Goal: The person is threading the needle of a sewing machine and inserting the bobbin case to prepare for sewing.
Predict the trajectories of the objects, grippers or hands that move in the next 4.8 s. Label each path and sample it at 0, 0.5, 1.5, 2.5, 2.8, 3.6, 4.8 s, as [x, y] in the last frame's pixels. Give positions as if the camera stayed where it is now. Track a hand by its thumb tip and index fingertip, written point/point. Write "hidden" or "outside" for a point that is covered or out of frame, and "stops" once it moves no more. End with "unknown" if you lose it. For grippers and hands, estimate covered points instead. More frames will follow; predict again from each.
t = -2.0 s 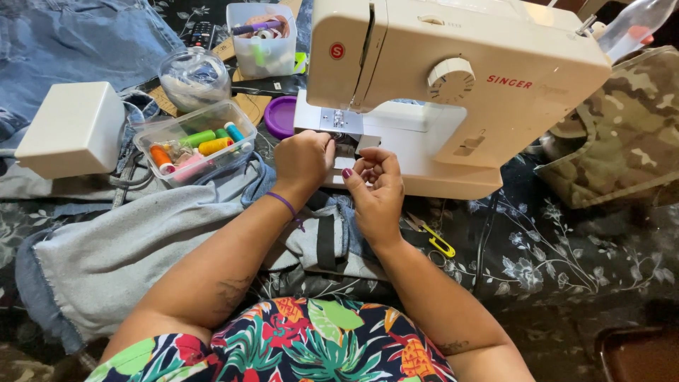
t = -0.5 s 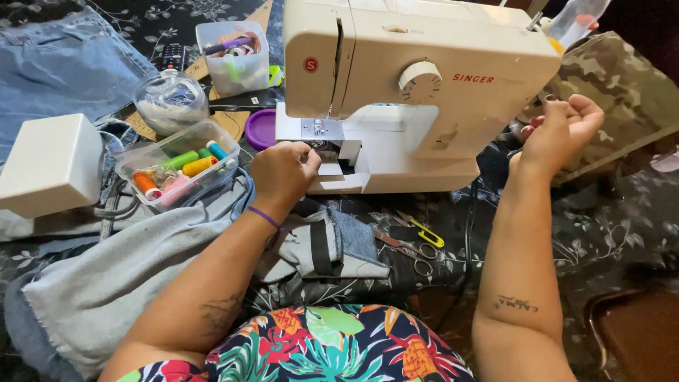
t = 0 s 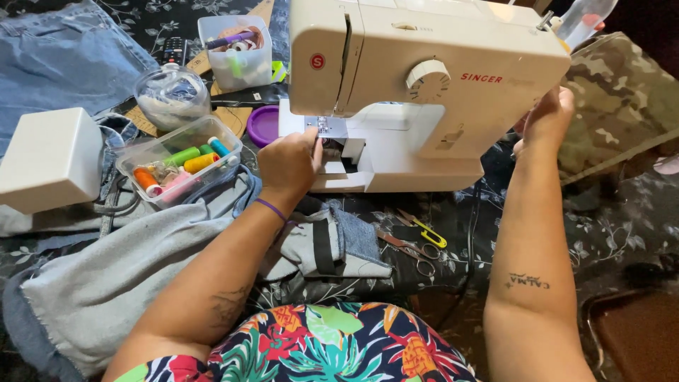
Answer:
left hand: [318, 139]/[309, 150] [316, 144]/[316, 144] [316, 141]/[328, 141] [295, 133]/[295, 138] [284, 131]/[292, 133] [270, 136]/[290, 128] [286, 137]/[299, 143]
right hand: [546, 75]/[540, 87] [535, 79]/[528, 81] [568, 100]/[569, 106] [330, 163]/[329, 142] [331, 166]/[332, 145] [589, 58]/[573, 67] [548, 55]/[557, 51]

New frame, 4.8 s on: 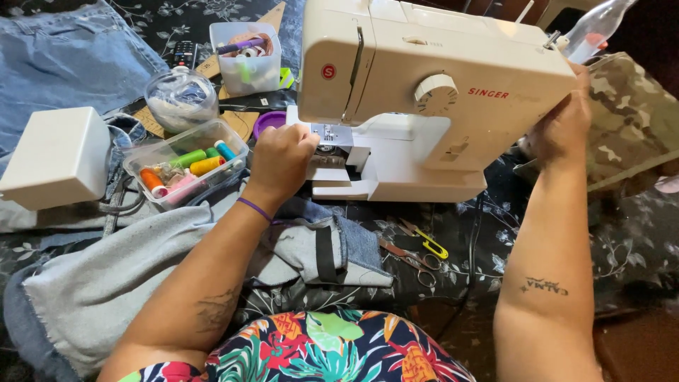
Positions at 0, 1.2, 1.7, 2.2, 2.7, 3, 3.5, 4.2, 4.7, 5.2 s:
left hand: [291, 145]/[304, 151] [284, 144]/[295, 150] [287, 146]/[298, 150] [279, 141]/[296, 140] [281, 137]/[298, 136] [282, 139]/[301, 134] [277, 137]/[297, 130] stops
right hand: [554, 74]/[562, 70] [553, 83]/[564, 62] [572, 68]/[553, 63] [567, 82]/[570, 67] [338, 188]/[344, 156] [300, 179]/[319, 145] [290, 173]/[323, 138] [281, 221]/[287, 176] [300, 174]/[324, 137] [298, 185]/[328, 145]

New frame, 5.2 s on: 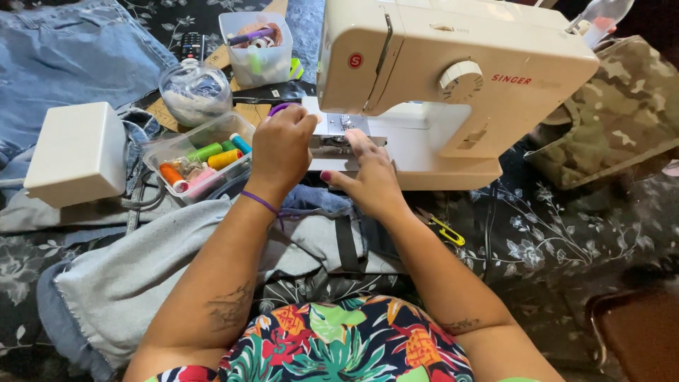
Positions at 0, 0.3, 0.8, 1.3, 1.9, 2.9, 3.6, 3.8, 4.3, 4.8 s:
white hinged bobbin cover: [331, 166] [331, 166] [343, 164] [326, 160] [334, 147] [363, 145] stops
left hand: [295, 127]/[315, 123] [297, 129]/[316, 125] [310, 154]/[329, 156] [298, 117]/[302, 132] [261, 96]/[268, 101] [339, 187]/[334, 179] [343, 187]/[340, 180] [329, 152]/[320, 144] [358, 204]/[360, 195] [358, 188]/[366, 184]
right hand: [320, 174]/[346, 134] [322, 196]/[326, 153] [310, 224]/[305, 164] [331, 186]/[322, 169] [363, 155]/[360, 158] [359, 146]/[362, 146] [346, 247]/[352, 234] [343, 248]/[348, 233] [356, 224]/[366, 208] [358, 201]/[367, 200]

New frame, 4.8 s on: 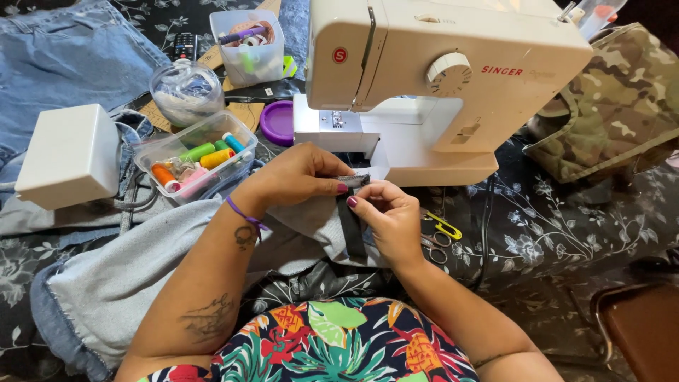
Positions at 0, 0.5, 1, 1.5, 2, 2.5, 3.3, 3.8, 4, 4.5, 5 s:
left hand: [347, 186]/[356, 181] [345, 179]/[357, 174] [343, 177]/[358, 171] [344, 182]/[356, 167] [339, 173]/[347, 154] [338, 170]/[347, 155] [339, 162]/[341, 158] [332, 151]/[334, 145] [331, 147]/[331, 139] [322, 144]/[324, 138] [339, 155]/[339, 147]
right hand: [348, 199]/[357, 198] [355, 192]/[364, 194] [352, 192]/[362, 195] [349, 186]/[358, 189] [354, 194]/[361, 192] [350, 183]/[359, 171] [346, 180]/[355, 172] [346, 204]/[352, 211] [354, 208]/[361, 220] [344, 210]/[348, 203] [345, 153]/[348, 129]

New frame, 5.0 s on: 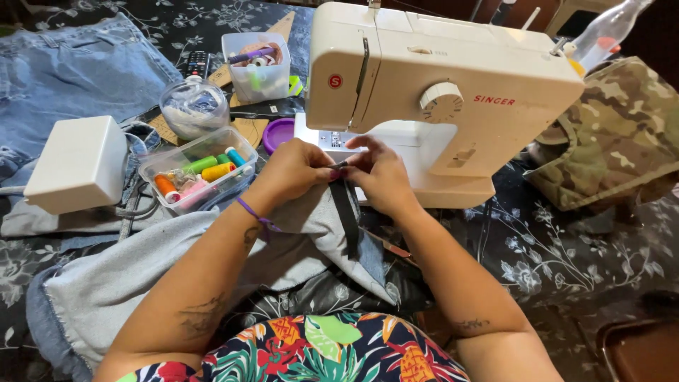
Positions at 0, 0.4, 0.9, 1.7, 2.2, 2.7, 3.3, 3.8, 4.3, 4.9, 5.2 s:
inside-out denim piece with black elastic strip: [173, 243] [176, 238] [175, 235] [169, 228] [164, 230] stops
left hand: [336, 175]/[336, 166] [330, 156]/[321, 148] [327, 145]/[310, 140] [326, 139]/[309, 126] [330, 137]/[307, 129] [330, 136]/[306, 130] [324, 157]/[322, 149] [319, 160]/[334, 153] [321, 160]/[335, 152] [318, 155]/[334, 149] [316, 153]/[332, 148]
right hand: [342, 172]/[346, 150] [345, 156]/[356, 149] [344, 148]/[351, 139] [375, 125]/[367, 127] [370, 121]/[362, 131] [366, 145]/[364, 143] [340, 197]/[350, 189] [338, 195]/[346, 192] stops

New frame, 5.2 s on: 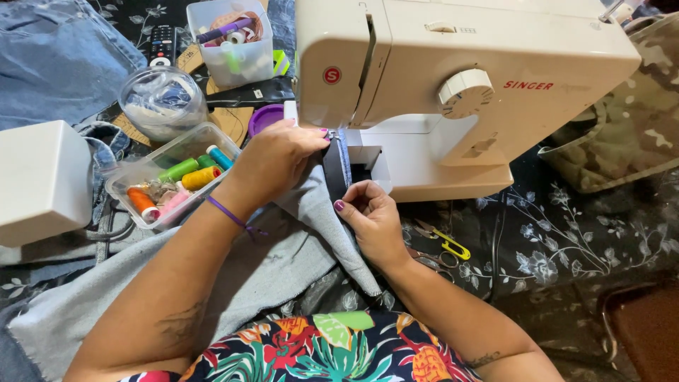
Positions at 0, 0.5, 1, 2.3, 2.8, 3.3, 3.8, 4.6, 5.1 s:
left hand: [310, 149]/[328, 142] [309, 150]/[329, 140] [308, 150]/[329, 139] [306, 149]/[332, 140] [305, 150]/[331, 142] [290, 157]/[330, 143] [306, 149]/[332, 139] [306, 149]/[333, 140] [299, 157]/[331, 144]
right hand: [337, 202]/[346, 200] [337, 201]/[345, 199] [335, 201]/[344, 199] [448, 172]/[467, 154] [445, 173]/[485, 150] [631, 64]/[618, 43] [659, 30]/[628, 0] [613, 51]/[595, 19] [586, 75]/[601, 32]

